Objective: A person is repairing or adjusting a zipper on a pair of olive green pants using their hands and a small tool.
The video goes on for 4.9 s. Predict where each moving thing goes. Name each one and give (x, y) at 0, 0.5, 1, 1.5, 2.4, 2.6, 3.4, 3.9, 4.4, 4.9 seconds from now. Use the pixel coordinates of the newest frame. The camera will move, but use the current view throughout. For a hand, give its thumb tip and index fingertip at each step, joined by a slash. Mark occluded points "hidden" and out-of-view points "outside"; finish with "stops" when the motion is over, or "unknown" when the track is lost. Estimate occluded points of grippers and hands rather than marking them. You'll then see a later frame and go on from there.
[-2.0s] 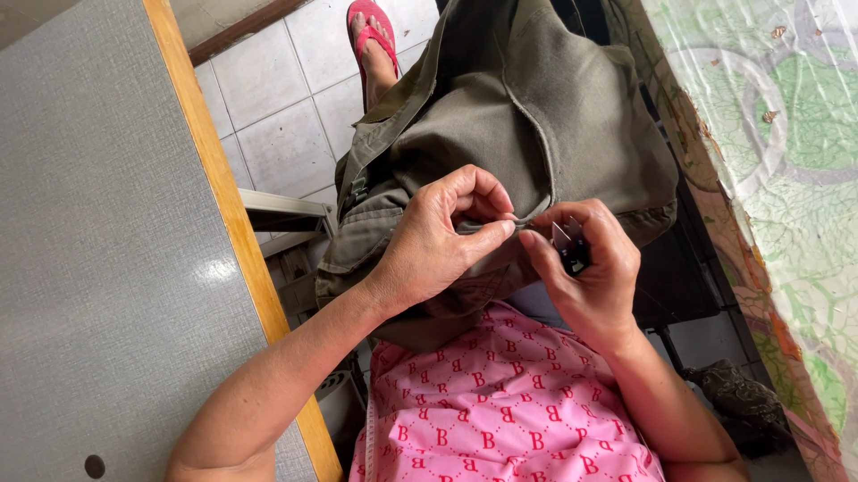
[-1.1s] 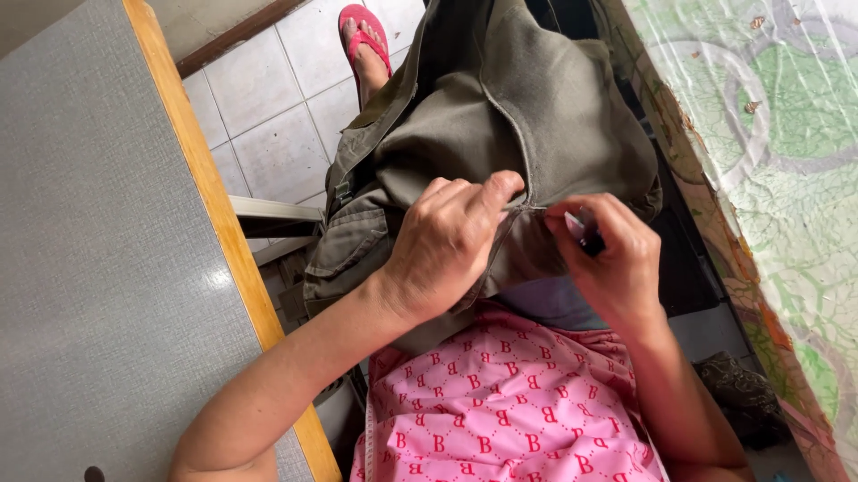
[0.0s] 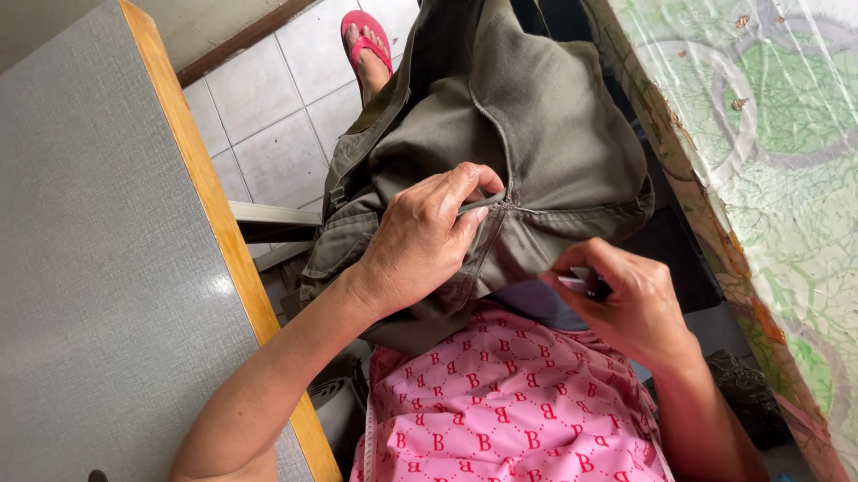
small black thread snips: (587, 283) (563, 228) (579, 284) (533, 207) (540, 221) (535, 222) (527, 217) (532, 226) (547, 231) (529, 228)
left hand: (484, 209)/(500, 188) (496, 215)/(488, 202) (500, 209)/(497, 180) (497, 203)/(517, 179) (497, 217)/(513, 185) (496, 219)/(514, 189) (496, 211)/(516, 190) (494, 211)/(511, 184) (488, 205)/(505, 183) (490, 208)/(499, 188)
right hand: (548, 280)/(557, 270) (518, 214)/(528, 203) (525, 297)/(539, 280) (532, 213)/(533, 209) (518, 226)/(521, 238) (512, 224)/(520, 217) (526, 222)/(527, 218) (514, 224)/(520, 220) (527, 226)/(532, 221) (512, 229)/(515, 224)

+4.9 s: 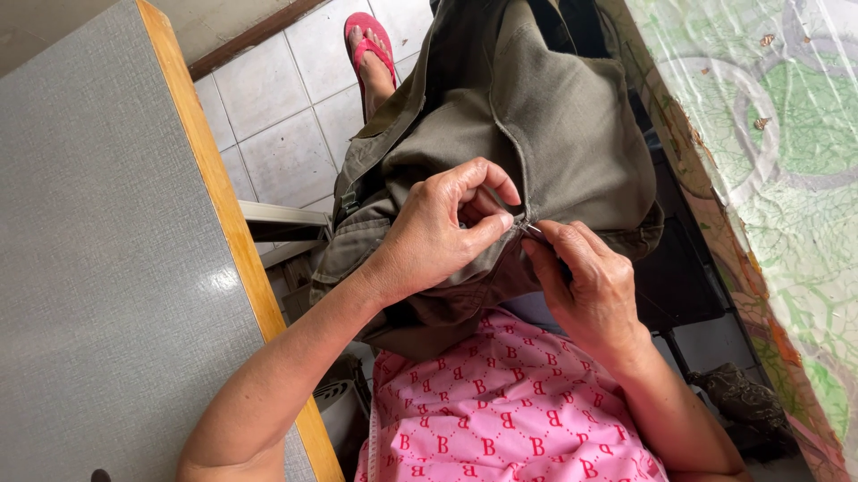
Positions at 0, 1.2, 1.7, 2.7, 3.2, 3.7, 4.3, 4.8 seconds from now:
olive green cargo pants: (485, 145) (495, 160) (496, 162) (497, 165) (501, 165) (501, 164) stops
small black thread snips: (544, 240) (548, 247) (546, 248) (545, 244) (558, 259) (609, 286) (558, 267) (590, 260)
left hand: (506, 219)/(516, 200) (517, 243)/(520, 234) (515, 237)/(516, 235) (514, 237)/(512, 236) (517, 233)/(516, 230) (524, 232)/(516, 228) (517, 238)/(510, 233) (514, 235)/(501, 242)
right hand: (527, 241)/(530, 235) (531, 242)/(533, 232) (532, 246)/(527, 248) (552, 242)/(543, 262) (518, 240)/(525, 223) (561, 283)/(572, 290) (524, 239)/(531, 237) (547, 241)/(553, 238)

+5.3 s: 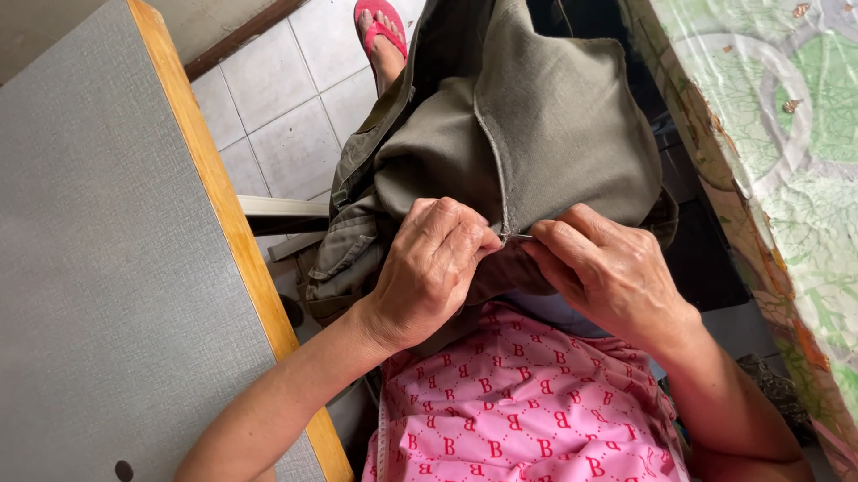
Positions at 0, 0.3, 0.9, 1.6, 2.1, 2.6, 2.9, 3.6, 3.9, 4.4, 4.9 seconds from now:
small black thread snips: (528, 238) (520, 239) (510, 238) (570, 257) (568, 246) (527, 249) (522, 251) (543, 250) (539, 247) (549, 250) (540, 247)
left hand: (494, 235)/(491, 248) (493, 234)/(490, 247) (493, 236)/(488, 246) (504, 239)/(499, 245) (495, 234)/(502, 251) (490, 241)/(497, 252) (494, 243)/(499, 255) (495, 244)/(501, 255) (497, 249)/(502, 256) stops
right hand: (532, 245)/(537, 239) (529, 240)/(534, 240) (517, 244)/(525, 240) (541, 251)/(551, 246) (539, 252)/(558, 235) (541, 252)/(540, 244) (535, 252)/(529, 245) (537, 259)/(546, 250) (533, 256)/(538, 249) stops

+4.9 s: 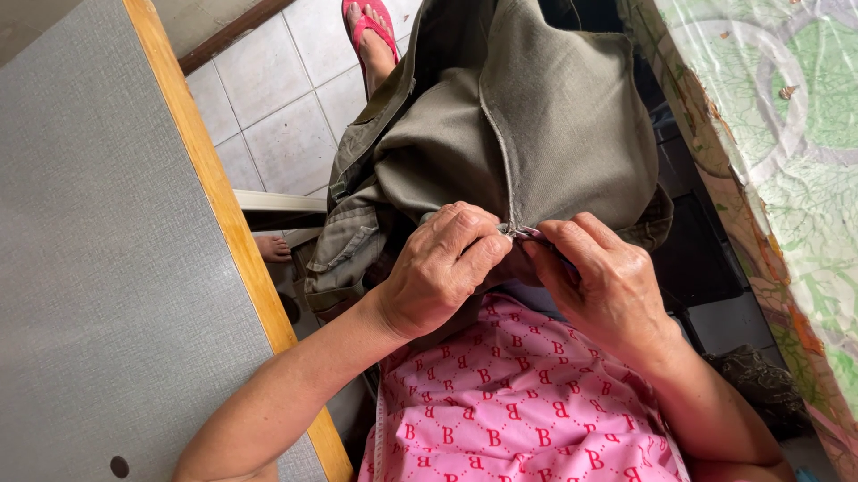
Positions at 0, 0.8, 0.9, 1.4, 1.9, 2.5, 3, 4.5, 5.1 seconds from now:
small black thread snips: (539, 237) (539, 237) (537, 239) (537, 237) (536, 237) (558, 245) (532, 234) (546, 247) (586, 242)
left hand: (503, 234)/(504, 250) (503, 228)/(506, 246) (504, 229)/(507, 246) (499, 257)/(508, 247) (499, 268)/(508, 248) (499, 240)/(504, 248) (496, 235)/(503, 247) (509, 239)/(504, 246) (498, 207)/(507, 219)
right hand: (534, 242)/(538, 239) (532, 243)/(538, 236) (521, 242)/(526, 237) (532, 242)/(535, 237) (531, 243)/(532, 236) (524, 238)/(531, 241) (521, 240)/(527, 236) (511, 234)/(519, 223) (547, 223)/(550, 219)

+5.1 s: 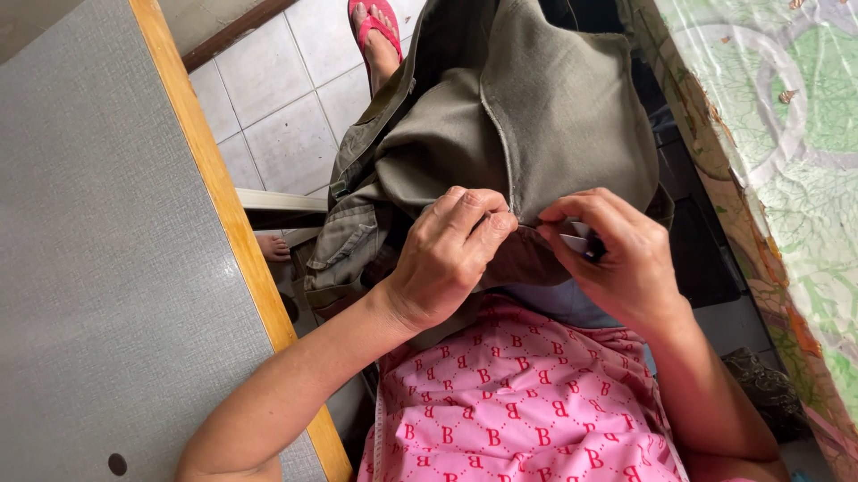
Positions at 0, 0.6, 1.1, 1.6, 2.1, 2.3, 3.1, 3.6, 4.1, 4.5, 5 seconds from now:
olive green cargo pants: (480, 155) (481, 152) (477, 152) (475, 154) (475, 156) (477, 155) (475, 155) (476, 148) (481, 147) (485, 139) (482, 134)
small black thread snips: (585, 244) (527, 237) (519, 237) (527, 235) (534, 234) (527, 233) (527, 234) (573, 222) (581, 240) (558, 215) (536, 201)
left hand: (498, 208)/(507, 220) (503, 231)/(500, 243) (500, 232)/(497, 243) (495, 231)/(499, 243) (497, 234)/(496, 249) (495, 238)/(495, 250) (498, 238)/(496, 249) (517, 212)/(489, 185) (505, 230)/(495, 195) (515, 194)/(505, 186) (503, 196)/(512, 177)
right hand: (546, 224)/(550, 220) (538, 238)/(541, 231) (532, 236)/(527, 229) (525, 244)/(534, 236) (536, 239)/(532, 235) (528, 238)/(533, 233) (523, 242)/(527, 233) (529, 222)/(554, 187) (547, 230)/(565, 207) (535, 219)/(538, 204) (526, 207)/(532, 205)

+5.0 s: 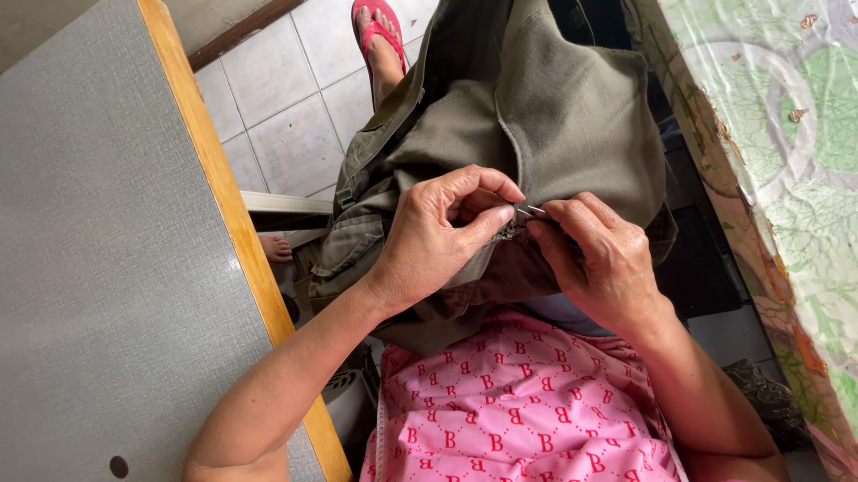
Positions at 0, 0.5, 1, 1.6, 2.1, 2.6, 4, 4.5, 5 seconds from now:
small black thread snips: (542, 216) (535, 216) (541, 218) (551, 216) (547, 216) (556, 224) (561, 234) (533, 229) (549, 229)
right hand: (532, 221)/(538, 219) (533, 221)/(537, 218) (537, 225)/(538, 218) (544, 218)/(539, 226) (544, 222)/(543, 216) (533, 221)/(539, 214) (542, 241)/(552, 226) (532, 235)/(533, 226) (533, 232)/(536, 226)

